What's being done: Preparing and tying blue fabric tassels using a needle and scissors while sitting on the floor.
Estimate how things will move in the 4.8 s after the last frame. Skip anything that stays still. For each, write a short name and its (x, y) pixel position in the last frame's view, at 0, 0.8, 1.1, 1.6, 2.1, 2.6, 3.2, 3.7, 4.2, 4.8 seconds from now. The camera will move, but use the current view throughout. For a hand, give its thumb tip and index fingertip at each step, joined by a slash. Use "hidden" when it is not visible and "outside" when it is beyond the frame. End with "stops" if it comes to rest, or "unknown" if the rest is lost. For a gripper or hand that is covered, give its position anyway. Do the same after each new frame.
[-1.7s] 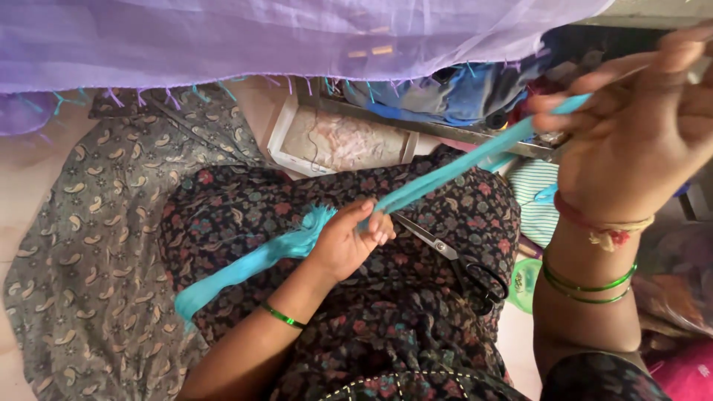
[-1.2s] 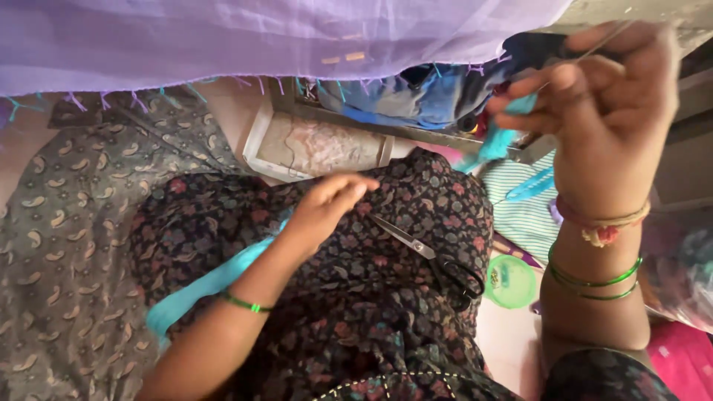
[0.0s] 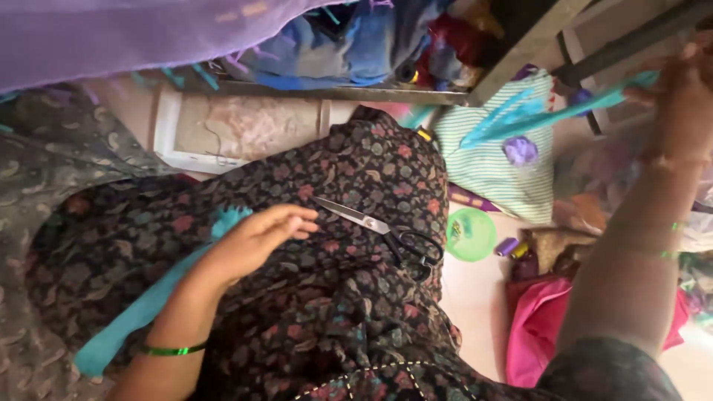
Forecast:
thin blue thread bundle: (568, 111) (499, 122) stops
thick blue thread bundle: (150, 303) (150, 303) (150, 303) (145, 310) (192, 248) (126, 237) (188, 162) (174, 178) (207, 221) (184, 271)
left hand: (298, 223)/(315, 220) (165, 238)/(187, 220) (24, 287)/(59, 261) outside/(2, 322) (189, 288)/(194, 267) (177, 134)/(146, 187) (161, 78)/(127, 41) (172, 164)/(163, 146) (219, 178)/(214, 180) (107, 295)/(123, 292)
right hand: (647, 77)/(663, 60) (463, 152)/(458, 145) (331, 171)/(321, 163) (188, 293)/(167, 282) (274, 200)/(275, 193) (256, 195)/(257, 178) (253, 163)/(251, 149) (299, 154)/(294, 151) (271, 189)/(261, 178) (239, 157)/(239, 159)

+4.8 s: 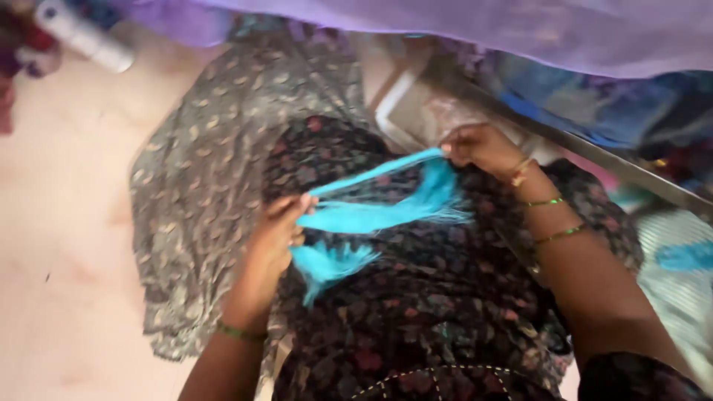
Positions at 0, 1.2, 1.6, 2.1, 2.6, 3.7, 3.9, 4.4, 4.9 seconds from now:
thick blue thread bundle: (362, 217) (357, 223) (348, 225) (310, 228) (324, 224) (316, 206) stops
thin blue thread bundle: (373, 173) (327, 182) (329, 178) (285, 186) hidden (332, 182) (342, 186) (321, 183) (325, 180)
left hand: (304, 201)/(312, 205) (278, 204)/(288, 213) (280, 198)/(290, 208) (211, 225)/(216, 226) unknown
right hand: (445, 156)/(441, 157) (395, 131)/(398, 126) (306, 247)/(297, 224) (377, 224)/(384, 221) (384, 223)/(388, 221) (425, 195)/(417, 203) (422, 195)/(414, 201) (454, 212)/(449, 220) (463, 214)/(458, 214)

